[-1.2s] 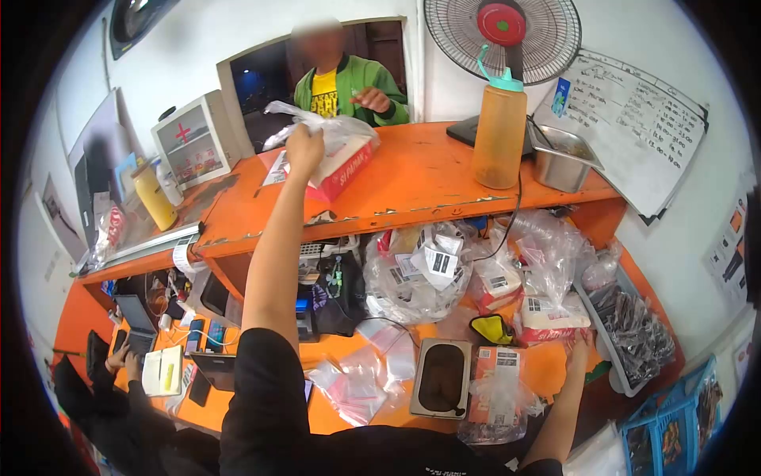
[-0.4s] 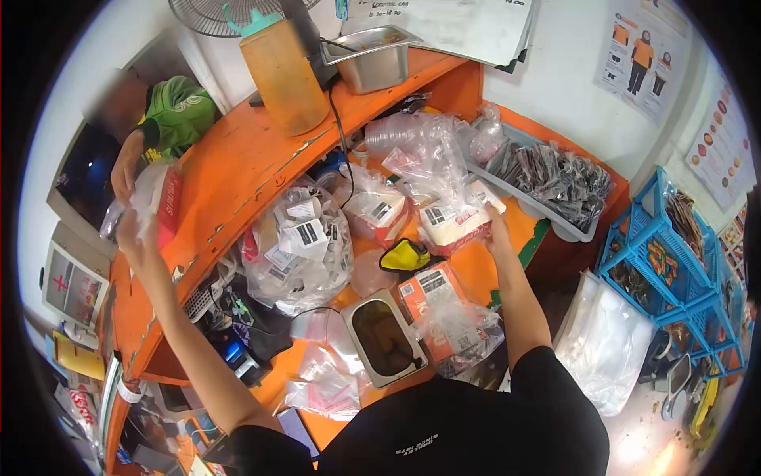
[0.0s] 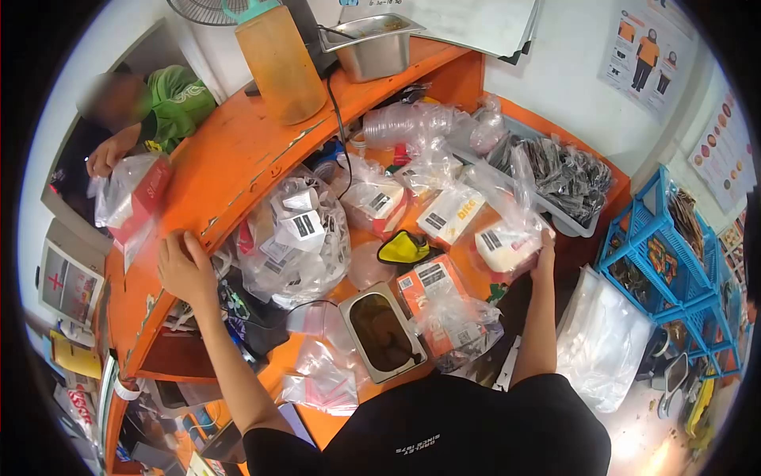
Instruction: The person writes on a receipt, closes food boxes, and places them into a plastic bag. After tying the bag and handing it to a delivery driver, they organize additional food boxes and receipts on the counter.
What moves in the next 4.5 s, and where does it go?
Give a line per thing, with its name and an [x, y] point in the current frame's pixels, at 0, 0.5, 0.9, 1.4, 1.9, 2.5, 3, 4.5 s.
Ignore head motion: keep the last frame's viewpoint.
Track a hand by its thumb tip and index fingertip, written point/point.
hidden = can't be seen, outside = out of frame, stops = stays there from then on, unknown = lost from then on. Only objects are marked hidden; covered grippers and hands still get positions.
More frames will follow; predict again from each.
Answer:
small white and red food box in a clear bag with receipt: [510, 243] [490, 244] [493, 246] [491, 244] [491, 243] [490, 244] [482, 244] [482, 244]
left hand: [186, 230]/[179, 229] [185, 230]/[183, 232] [184, 230]/[183, 233] [185, 231]/[183, 232] [183, 230]/[182, 232] [186, 232]/[184, 235] [181, 237]/[181, 245] [181, 240]/[180, 247]
right hand: [540, 226]/[533, 223] [523, 210]/[532, 199] [507, 237]/[510, 229] [490, 240]/[507, 226] stops

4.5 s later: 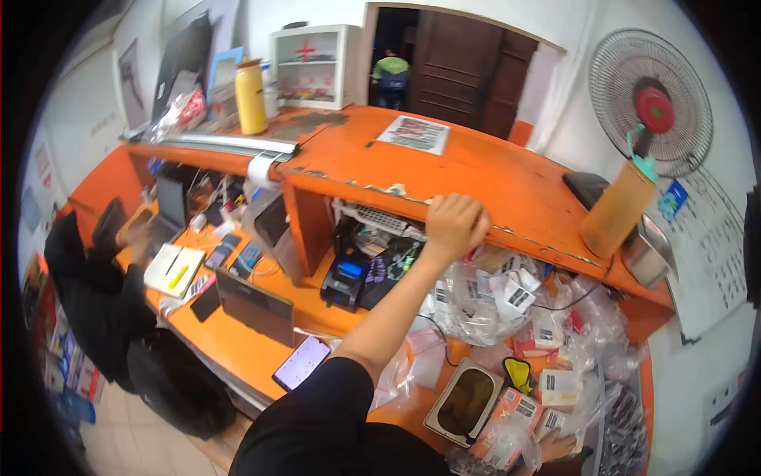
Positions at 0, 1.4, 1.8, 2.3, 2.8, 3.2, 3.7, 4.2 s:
right hand: [559, 427]/[575, 432] [544, 429]/[567, 427] [540, 429]/[565, 427] [538, 429]/[564, 428] [536, 429]/[563, 429] [536, 429]/[562, 430] [558, 428]/[576, 433] [560, 429]/[575, 433]

